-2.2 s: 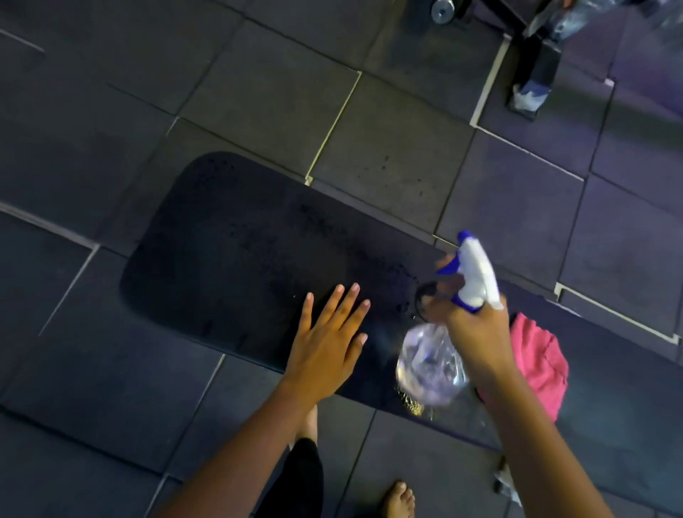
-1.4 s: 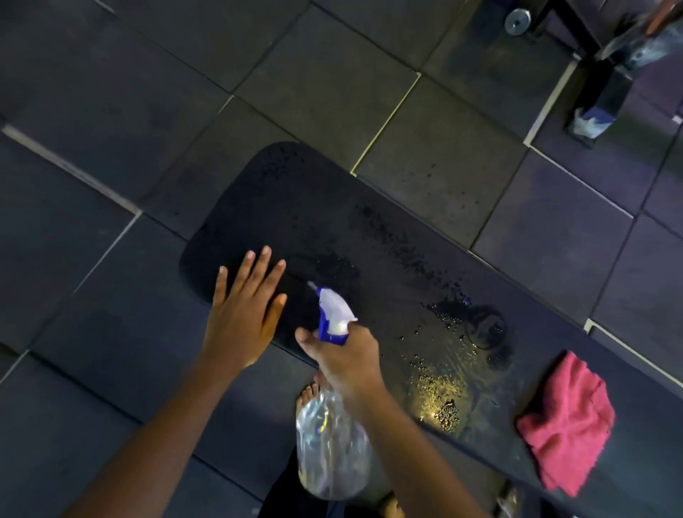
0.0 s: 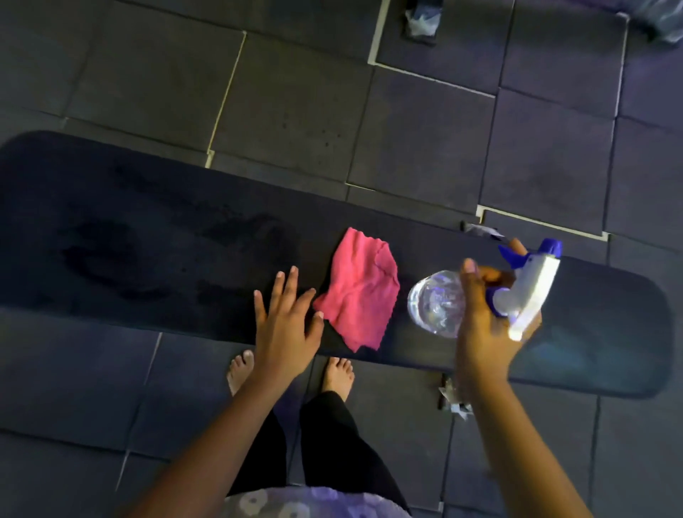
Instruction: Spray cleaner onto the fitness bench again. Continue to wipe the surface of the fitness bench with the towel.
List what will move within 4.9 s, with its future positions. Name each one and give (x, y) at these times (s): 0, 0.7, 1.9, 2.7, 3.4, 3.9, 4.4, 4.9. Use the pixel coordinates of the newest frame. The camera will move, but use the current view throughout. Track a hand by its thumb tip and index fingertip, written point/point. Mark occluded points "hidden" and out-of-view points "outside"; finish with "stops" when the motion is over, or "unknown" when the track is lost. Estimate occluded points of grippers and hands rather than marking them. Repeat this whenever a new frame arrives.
pink towel: (361, 288) (352, 286) (291, 237) (322, 275) (355, 230) (351, 247) (240, 233) (230, 194)
left hand: (318, 313)/(312, 294) (305, 296)/(303, 301) (240, 278)/(247, 266) (223, 256)/(218, 223) (219, 261)/(212, 226) (182, 245)/(170, 215) (141, 239)/(140, 215) (127, 235)/(129, 216)
right hand: (478, 261)/(504, 247) (365, 358)/(381, 342) (298, 305)/(302, 304) (295, 285)/(315, 250) (327, 201)/(363, 186) (313, 237)/(358, 221) (195, 223)/(239, 202) (233, 186)/(215, 191)

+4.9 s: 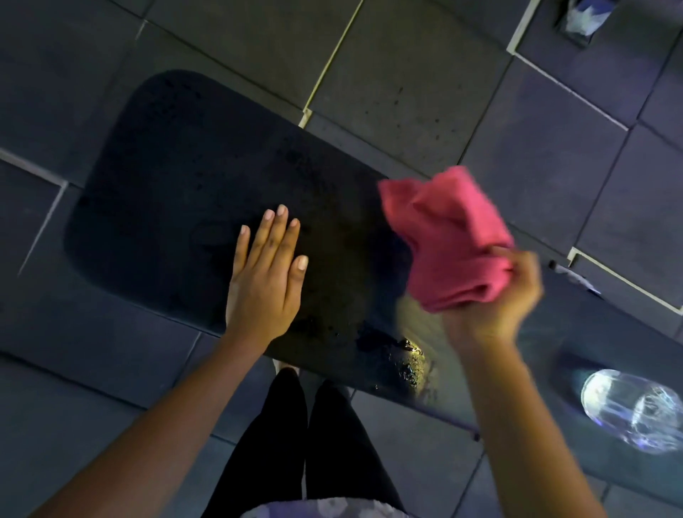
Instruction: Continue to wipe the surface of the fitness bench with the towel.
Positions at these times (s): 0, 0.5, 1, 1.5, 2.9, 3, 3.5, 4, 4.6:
pink towel: (448, 240) (481, 267) (483, 261) (421, 255) (125, 148) (117, 183) (113, 244) (170, 317) (201, 195)
left hand: (299, 254)/(292, 220) (302, 254)/(293, 220) (301, 254)/(290, 221) (279, 253)/(280, 218) outside/(51, 159) outside/(44, 167) outside/(20, 185) (13, 239)/(53, 218) (95, 238)/(110, 207)
right hand: (484, 248)/(486, 263) (444, 277)/(470, 226) (465, 265)/(493, 226) (386, 244)/(440, 229) (73, 181)/(97, 146) (71, 219)/(84, 185) (116, 286)/(78, 266) (156, 340)/(147, 348) (200, 218)/(194, 162)

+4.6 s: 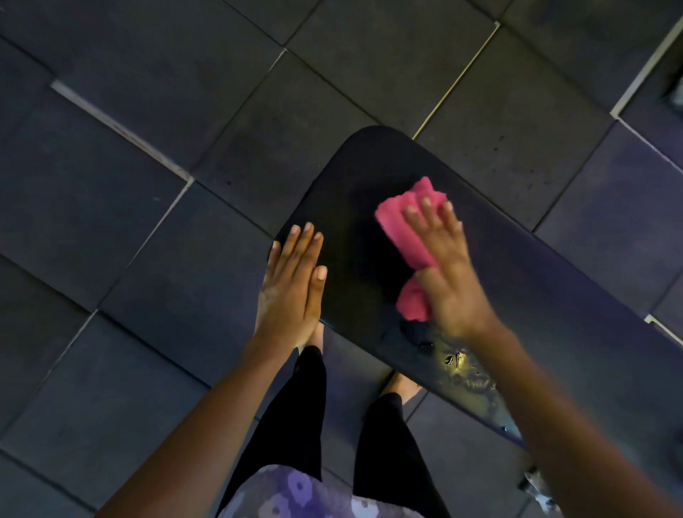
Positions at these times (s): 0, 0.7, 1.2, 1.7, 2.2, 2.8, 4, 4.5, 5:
pink towel: (416, 244) (400, 250) (403, 269) (486, 360) (653, 475) (517, 387) (589, 461) (479, 413) (505, 396)
left hand: (319, 263)/(316, 234) (313, 263)/(310, 232) (344, 293)/(341, 257) (402, 356)/(405, 319) (447, 375)/(453, 339) (429, 359)/(435, 323) (442, 414)/(449, 375) (396, 383)/(400, 344) (373, 363)/(377, 327)
right hand: (418, 264)/(409, 213) (368, 270)/(377, 224) (372, 292)/(385, 246) (458, 381)/(482, 336) (645, 503)/(676, 452) (495, 397)/(514, 361) (576, 469)/(597, 446) (492, 440)/(503, 393) (480, 397)/(513, 364)

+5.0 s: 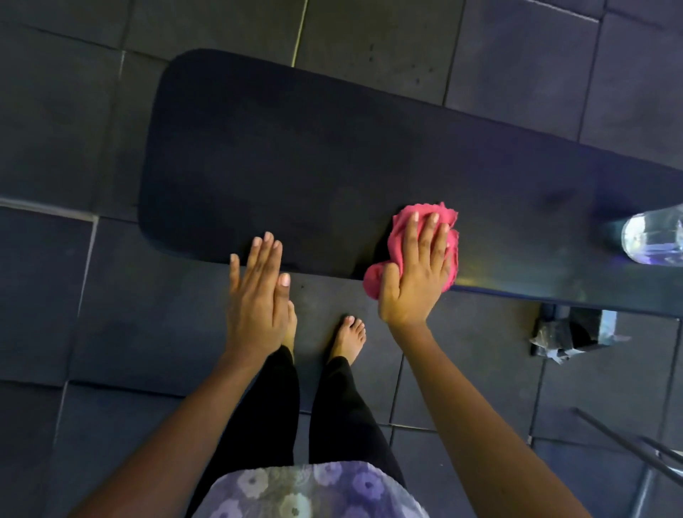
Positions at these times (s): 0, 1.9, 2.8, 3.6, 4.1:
pink towel: (418, 248) (159, 165) (293, 154) (305, 134) (314, 272)
left hand: (281, 273)/(275, 241) (81, 223)/(122, 210) (241, 238)/(227, 207) (252, 215)/(234, 188) (275, 250)/(268, 223)
right hand: (395, 258)/(416, 217) (128, 188)/(126, 199) (315, 163)/(266, 109) (279, 134)/(305, 92) (312, 296)/(291, 266)

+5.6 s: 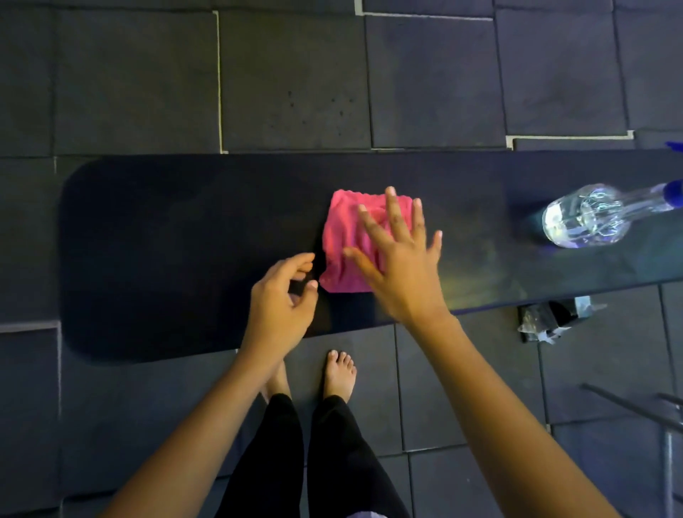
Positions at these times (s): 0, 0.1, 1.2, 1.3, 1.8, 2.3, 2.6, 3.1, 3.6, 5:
pink towel: (363, 240) (367, 240) (370, 222) (381, 201) (354, 258) (366, 257) (366, 260) (371, 210) (363, 274) (427, 285)
left hand: (313, 283)/(314, 255) (325, 292)/(321, 262) (330, 209)/(334, 205) (338, 177)/(344, 180) (317, 312)/(316, 289) (318, 310)/(328, 296) (320, 305)/(333, 294) (322, 194)/(341, 185) (319, 341)/(329, 332) (314, 294)/(331, 264)
right hand: (348, 250)/(360, 210) (391, 255)/(390, 240) (412, 227)/(406, 213) (435, 193)/(425, 182) (370, 325)/(365, 318) (422, 308)/(412, 307) (389, 318)/(392, 303) (410, 212)/(396, 183) (387, 339)/(369, 306) (459, 288)/(431, 271)

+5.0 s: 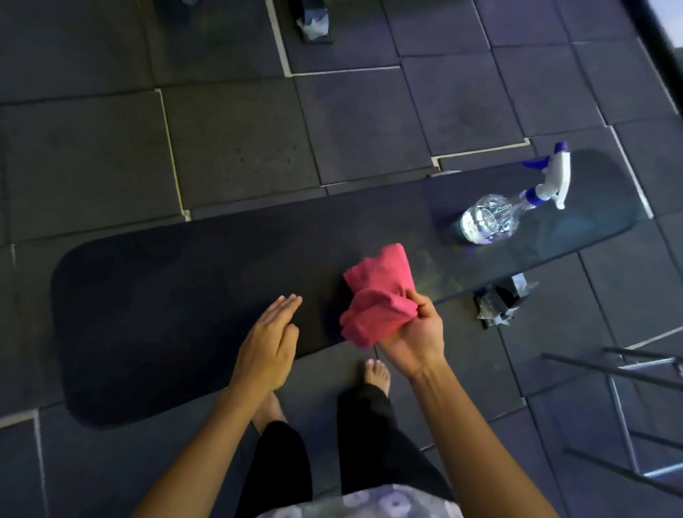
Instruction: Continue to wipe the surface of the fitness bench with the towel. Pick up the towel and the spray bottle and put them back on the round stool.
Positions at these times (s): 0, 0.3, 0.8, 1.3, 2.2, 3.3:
clear spray bottle with white and blue trigger: (509, 210) (509, 210) (495, 210) (594, 219) outside outside
pink towel: (379, 296) (432, 307) (571, 263) outside outside outside
left hand: (290, 322)/(300, 296) (367, 293)/(368, 274) (542, 215)/(529, 191) outside/(680, 191) outside outside
right hand: (402, 294)/(379, 285) (458, 295)/(434, 289) (575, 263)/(569, 248) outside outside outside

